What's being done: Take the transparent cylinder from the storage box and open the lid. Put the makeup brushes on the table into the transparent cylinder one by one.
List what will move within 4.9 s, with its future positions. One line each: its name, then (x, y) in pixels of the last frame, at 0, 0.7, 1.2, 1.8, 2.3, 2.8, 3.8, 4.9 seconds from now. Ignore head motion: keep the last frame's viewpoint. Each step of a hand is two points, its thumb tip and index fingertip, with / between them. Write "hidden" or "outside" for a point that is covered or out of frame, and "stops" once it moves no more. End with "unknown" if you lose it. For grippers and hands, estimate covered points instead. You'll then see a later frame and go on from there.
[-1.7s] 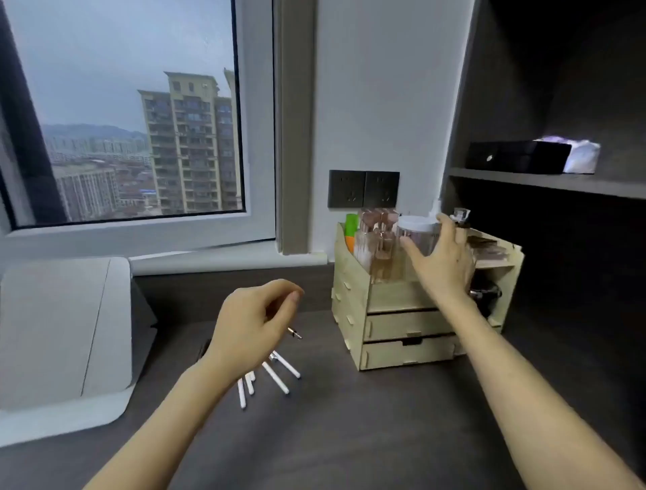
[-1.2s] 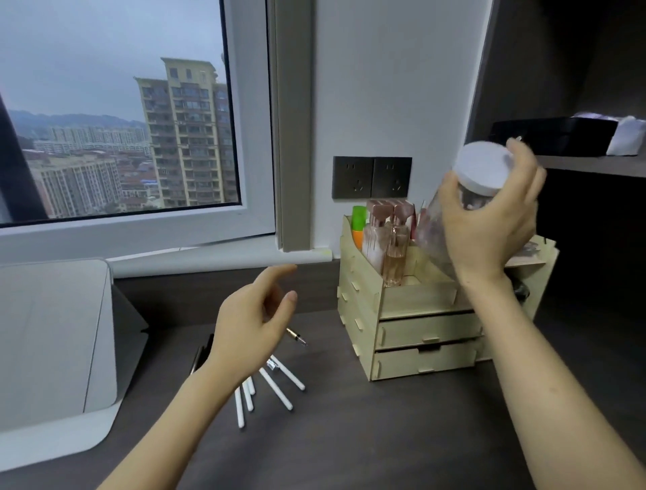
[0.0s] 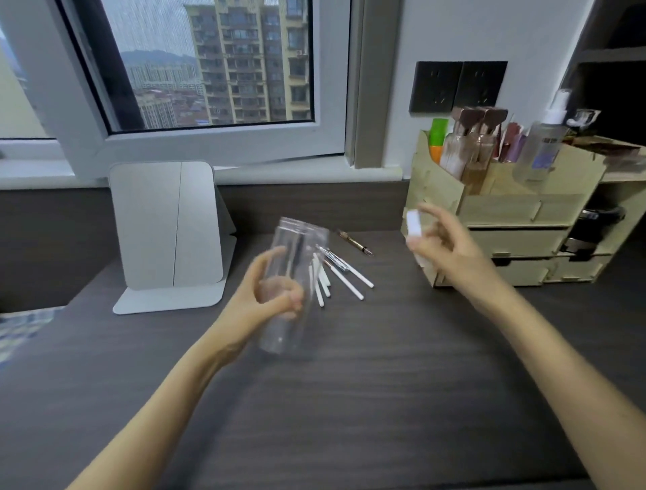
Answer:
transparent cylinder jar: (293, 286) (234, 255) (241, 258) (243, 256) (263, 271) (242, 257) (247, 261) (230, 256)
white round lid: (415, 232) (352, 310) stops
silver patterned makeup stick: (333, 259) (333, 259) (333, 259) (324, 218) (303, 272) (246, 277) hidden hidden
beige makeup pencil: hidden (279, 288) (279, 288) (279, 288) (279, 288) (279, 288) (252, 241) (227, 269)
black spoolie brush: (280, 259) (280, 259) (280, 259) (280, 259) (280, 259) (280, 259) (280, 259) (282, 244)
left hand: (305, 300)/(292, 253) (265, 267)/(219, 239) (265, 277)/(223, 246) (259, 278)/(220, 245) (266, 288)/(246, 248) (248, 278)/(217, 243) (250, 279)/(222, 243) (238, 275)/(204, 240)
right hand: (400, 236)/(409, 206) (357, 266)/(357, 269) (335, 252)/(337, 256) (326, 228)/(324, 236) (279, 271)/(299, 263) (305, 256)/(302, 272) (276, 223)/(274, 205) (286, 265)/(290, 254)

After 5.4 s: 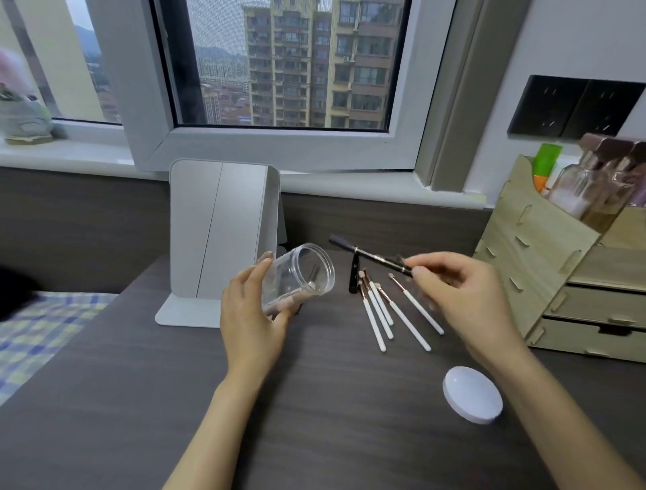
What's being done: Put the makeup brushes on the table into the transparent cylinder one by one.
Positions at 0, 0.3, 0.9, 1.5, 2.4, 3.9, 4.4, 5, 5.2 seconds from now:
transparent cylinder jar: (295, 279) (324, 300) (314, 290) (310, 286) (312, 290) (279, 272) (300, 279) stops
black spoolie brush: (376, 259) (347, 309) (312, 309) (309, 303) (309, 311) hidden hidden hidden hidden
gold and gray makeup brush: (422, 275) (422, 275) (422, 275) (413, 253) (349, 281) (271, 280) (287, 290) stops
thin silver makeup pencil: hidden hidden hidden hidden hidden (327, 281) (330, 261) hidden hidden
left hand: (295, 301)/(271, 258) (310, 317)/(306, 269) (298, 314)/(290, 266) (296, 315)/(288, 265) (299, 315)/(292, 267) (280, 301)/(250, 258) (286, 309)/(272, 261) stops
right hand: (413, 270)/(400, 264) (359, 305)/(379, 304) (420, 261)/(399, 273) (418, 264)/(422, 270) (342, 282)/(357, 279) (325, 269)/(332, 260) (343, 250)/(366, 227) (372, 252)/(356, 262) (355, 255)/(363, 252)

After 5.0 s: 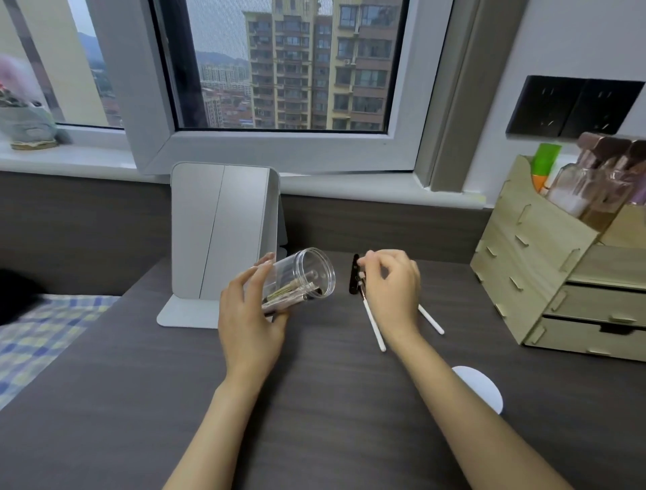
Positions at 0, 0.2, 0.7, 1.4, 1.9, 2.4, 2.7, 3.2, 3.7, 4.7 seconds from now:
transparent cylinder jar: (297, 281) (296, 281) (297, 279) (313, 297) (306, 281) (311, 286) (319, 291) (308, 288) stops
short black makeup pen: (354, 275) (354, 275) (340, 262) (304, 322) hidden hidden hidden hidden hidden hidden
white-handled makeup brush: (384, 320) (384, 320) (384, 320) (384, 320) (384, 320) (418, 277) hidden (321, 293) hidden hidden
white-handled makeup brush: (381, 302) (381, 302) (381, 302) (381, 302) (381, 302) (381, 302) (381, 302) (381, 302) (381, 302) (325, 282)
left hand: (287, 309)/(269, 261) (289, 309)/(270, 261) (287, 308)/(271, 259) (318, 313)/(298, 270) (306, 306)/(280, 263) (308, 310)/(286, 265) (312, 314)/(294, 269) (309, 313)/(290, 267) (304, 308)/(279, 265) (303, 310)/(284, 265)
right hand: (370, 252)/(355, 263) (355, 256)/(363, 253) (352, 239)/(356, 230) (328, 290)/(332, 285) (404, 274)/(400, 274) (412, 269)/(427, 219) (385, 239)/(443, 161) (345, 269)/(339, 274) (385, 291)/(387, 285) (335, 269)/(334, 272)

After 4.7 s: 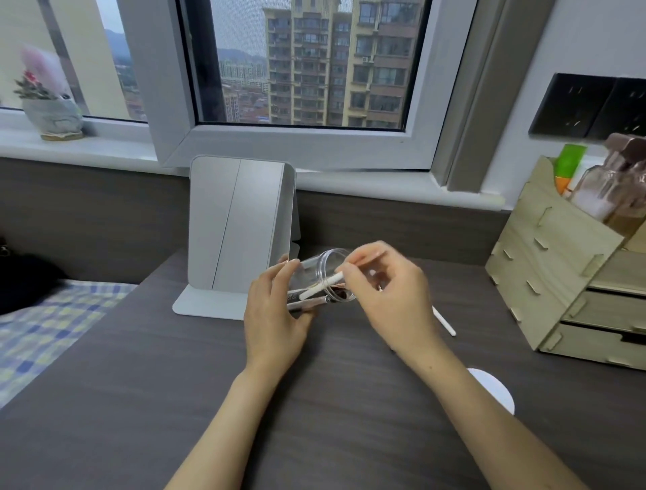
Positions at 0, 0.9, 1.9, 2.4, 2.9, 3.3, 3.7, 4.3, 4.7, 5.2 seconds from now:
white-handled makeup brush: hidden (379, 286) (365, 250) hidden hidden hidden hidden hidden hidden hidden
white-handled makeup brush: (441, 319) (441, 319) (441, 319) (441, 319) (419, 295) (409, 234) (323, 288) hidden hidden hidden
white-handled makeup brush: (390, 318) (390, 318) (390, 318) (390, 318) (390, 318) (390, 318) (390, 318) (390, 318) (409, 266) (334, 274)
right hand: (348, 264)/(347, 268) (367, 292)/(380, 285) (368, 239)/(381, 234) (410, 250)/(401, 262) (423, 269)/(421, 258) (434, 212)/(469, 189) (350, 267)/(347, 265) (382, 294)/(407, 279) (416, 240)/(422, 209) (366, 252)/(363, 235)

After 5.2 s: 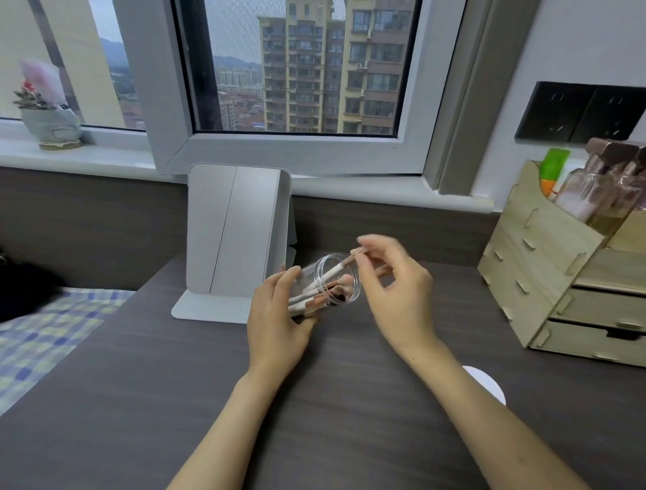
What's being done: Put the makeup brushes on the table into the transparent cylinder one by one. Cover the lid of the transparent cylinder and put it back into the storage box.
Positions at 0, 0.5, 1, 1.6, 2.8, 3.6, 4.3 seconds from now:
transparent cylinder jar: (322, 284) (321, 284) (348, 296) (368, 322) (379, 319) (631, 190) outside
white round lid: (487, 385) (487, 385) (458, 309) (426, 313) (427, 306) outside outside
left hand: (314, 316)/(300, 268) (315, 314)/(298, 268) (342, 331)/(333, 276) (370, 367)/(366, 289) (384, 364)/(374, 292) (483, 260)/(454, 208) (489, 242)/(485, 228)
right hand: (360, 254)/(357, 238) (413, 342)/(413, 306) (439, 318)/(451, 270) (410, 331)/(396, 271) (412, 327)/(401, 276) outside outside

